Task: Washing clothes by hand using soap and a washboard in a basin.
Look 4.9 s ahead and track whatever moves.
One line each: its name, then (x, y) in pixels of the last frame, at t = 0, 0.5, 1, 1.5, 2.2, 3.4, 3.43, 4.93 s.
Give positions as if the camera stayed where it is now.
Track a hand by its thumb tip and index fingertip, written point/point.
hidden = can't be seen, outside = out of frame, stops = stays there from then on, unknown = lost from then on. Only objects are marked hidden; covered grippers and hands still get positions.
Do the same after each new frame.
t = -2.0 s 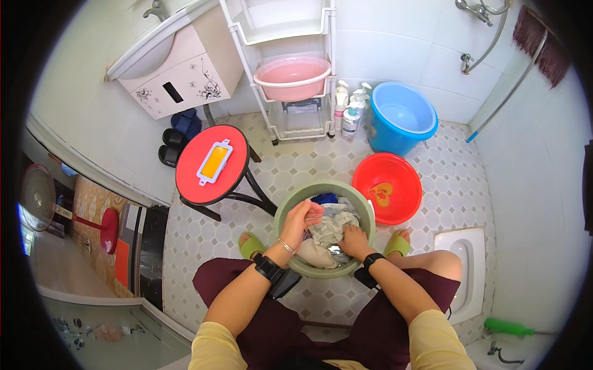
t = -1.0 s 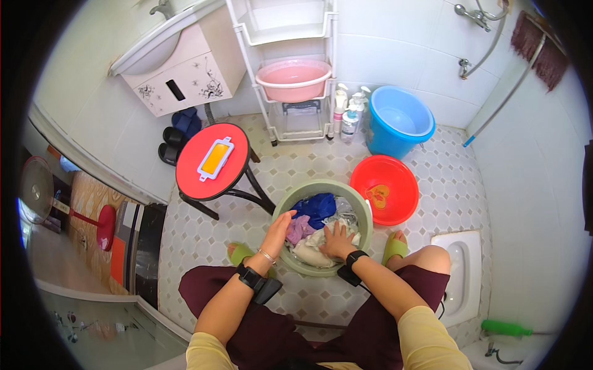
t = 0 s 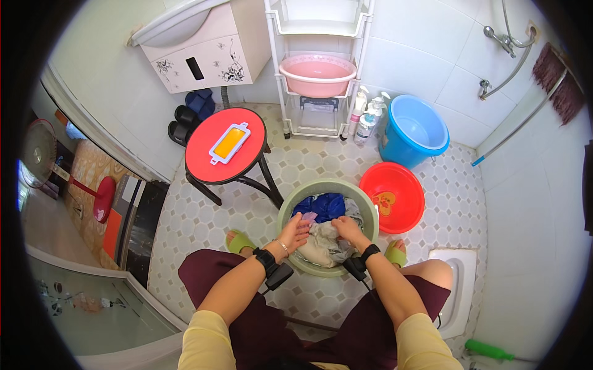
small white garment: (327, 232) (327, 229) (327, 232) (327, 239) (337, 233) (317, 223) (318, 223) (322, 226)
left hand: (301, 212)/(311, 223) (323, 211)/(332, 214) (316, 220)/(315, 223) (309, 225)/(308, 226) (329, 231)/(329, 221) (294, 218)/(293, 217) (293, 222)/(291, 219) (310, 220)/(319, 216)
right hand: (333, 222)/(331, 227) (323, 212)/(326, 220) (342, 218)/(348, 218) (325, 250)/(322, 238) (339, 227)/(337, 220) (339, 213)/(333, 212) (338, 214)/(333, 212) (334, 213)/(324, 215)

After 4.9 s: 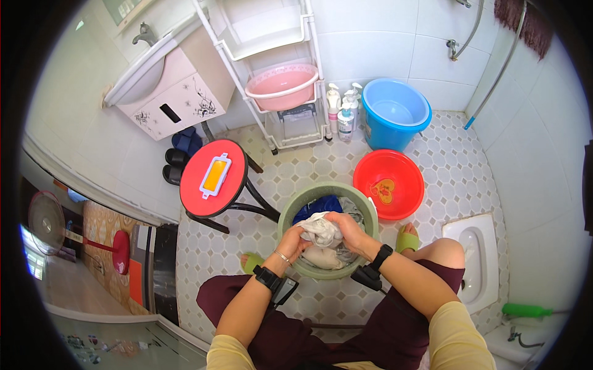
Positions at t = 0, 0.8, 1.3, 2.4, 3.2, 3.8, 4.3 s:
small white garment: (320, 230) (302, 224) (299, 233) (322, 238) (326, 239) (325, 241) (327, 246)
left hand: (308, 227)/(316, 222) (289, 214)/(299, 213) (271, 208)/(281, 205) (311, 231)/(312, 233) (304, 237)/(300, 225) (306, 239)/(304, 227) (329, 244)/(331, 241)
right hand: (327, 216)/(318, 220) (322, 226)/(325, 225) (323, 266)/(322, 264) (315, 225)/(316, 230) (336, 240)/(335, 234) (334, 242)/(333, 238) (324, 236)/(323, 235)

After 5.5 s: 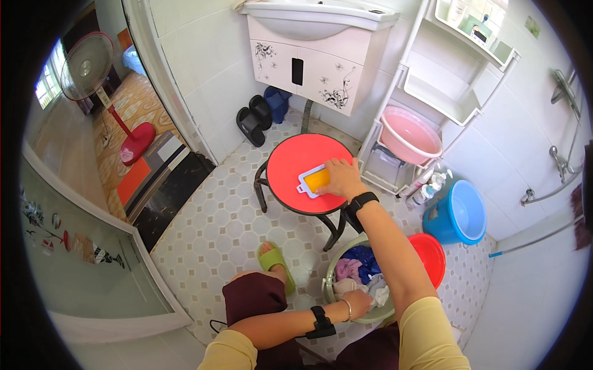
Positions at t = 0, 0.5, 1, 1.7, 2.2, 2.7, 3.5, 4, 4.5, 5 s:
small white garment: (374, 294) (373, 296) (363, 304) (363, 304) (363, 304) (363, 304) (363, 304) (359, 304) (353, 296) (368, 279)
yellow soap bar: (318, 179) (316, 189) (397, 259) (394, 288) (379, 291) (378, 289) (393, 287) (355, 216) (360, 288) (357, 284)
lavender slotted soap tray: (315, 181) (313, 189) (394, 259) (390, 290) (380, 291) (361, 280) (370, 266) (339, 192) (334, 185) (334, 185)
left hand: (368, 307)/(363, 305) (366, 296)/(364, 282) (366, 266)/(363, 256) (386, 272)/(373, 278) (379, 280)/(358, 271) (356, 257)/(353, 260) (343, 251)/(352, 255) (353, 294)/(352, 288) (342, 284)/(336, 290) (348, 262)/(354, 266)
right hand: (321, 195)/(328, 165) (321, 208)/(321, 173) (394, 245)/(375, 248) (397, 277)/(378, 271) (383, 273)/(365, 270) (376, 273)/(367, 269) (376, 279)/(375, 273) (344, 202)/(345, 201) (354, 282)/(354, 280) (346, 279)/(346, 276)

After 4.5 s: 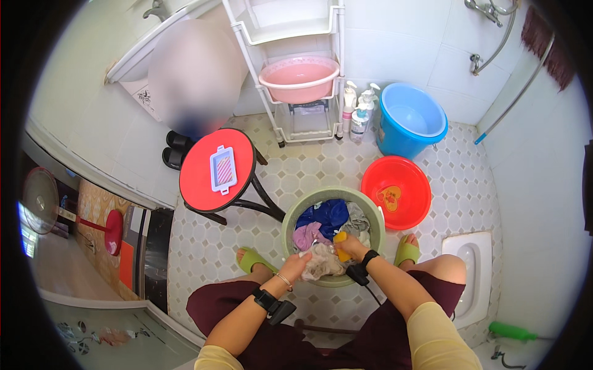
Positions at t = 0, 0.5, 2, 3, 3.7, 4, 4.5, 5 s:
small white garment: (321, 262) (314, 240) (332, 249) (331, 252) (328, 245) (326, 242) (329, 255) (317, 258)
yellow soap bar: (342, 247) (337, 245) (324, 227) (324, 228) (320, 231) (337, 207) (246, 181) (229, 175)
left hand: (311, 254)/(313, 261) (295, 231)/(307, 231) (279, 215)/(327, 219) (278, 220)/(327, 222) (275, 222)/(327, 224) (290, 216)/(327, 223) (331, 236)/(340, 243) (333, 237)/(338, 243)
right hand: (335, 244)/(335, 241) (326, 244)/(325, 242) (325, 235)/(323, 212) (319, 240)/(321, 214) (316, 243)/(314, 216) (332, 206)/(332, 204) (252, 180)/(253, 180) (238, 173)/(244, 179)

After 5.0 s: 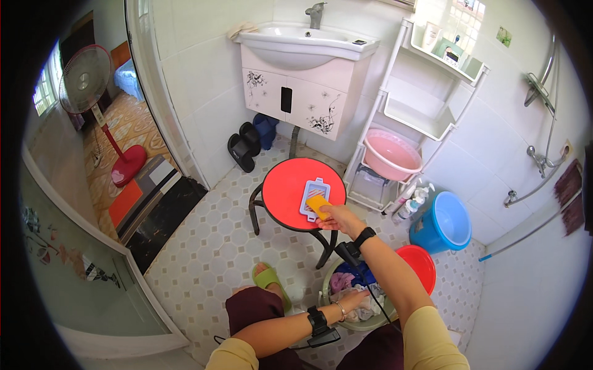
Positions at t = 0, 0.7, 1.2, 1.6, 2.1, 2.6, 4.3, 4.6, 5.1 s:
small white garment: (356, 302) (360, 299) (376, 305) (373, 292) (361, 298) (363, 295) (372, 318) (350, 301) (367, 314)
left hand: (369, 291)/(365, 296) (361, 284)/(366, 286) (375, 272)/(383, 298) (367, 275)/(369, 280) (367, 276)/(372, 283) (348, 277)/(361, 283) (354, 279)/(359, 288) (353, 283)/(358, 289) (348, 280)/(355, 288)
right hand: (322, 208)/(319, 213) (362, 248)/(356, 252) (381, 289)/(374, 286) (393, 278)/(389, 279) (376, 276)/(375, 283) (353, 291)/(353, 294) (355, 295)/(356, 296) (363, 286)/(363, 290) (355, 296)/(354, 298)

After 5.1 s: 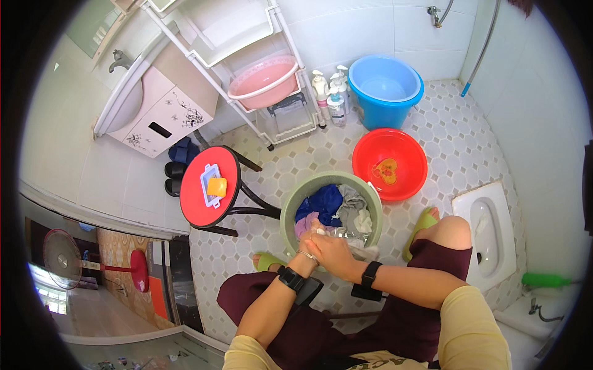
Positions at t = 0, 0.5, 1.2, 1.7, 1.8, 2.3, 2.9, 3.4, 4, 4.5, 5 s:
small white garment: (352, 244) (332, 242) (332, 249) (334, 241) (331, 240) (325, 224) (327, 245) (325, 241) (331, 229) (334, 237) (348, 239)
left hand: (314, 220)/(325, 224) (327, 221)/(339, 225) (326, 224)/(337, 228) (325, 219)/(339, 220) (327, 219)/(336, 220) (306, 208)/(316, 212) (319, 217)/(333, 227) (316, 219)/(330, 225) (347, 231)/(329, 224) (323, 216)/(338, 225) (315, 221)/(329, 226)
right hand: (310, 240)/(316, 241) (326, 218)/(333, 223) (324, 229)/(330, 231) (334, 211)/(338, 219) (329, 211)/(331, 218) (332, 211)/(328, 212) (319, 221)/(324, 222) (321, 217)/(327, 224) (331, 213)/(333, 224) (326, 211)/(333, 219) (316, 230)/(323, 234)

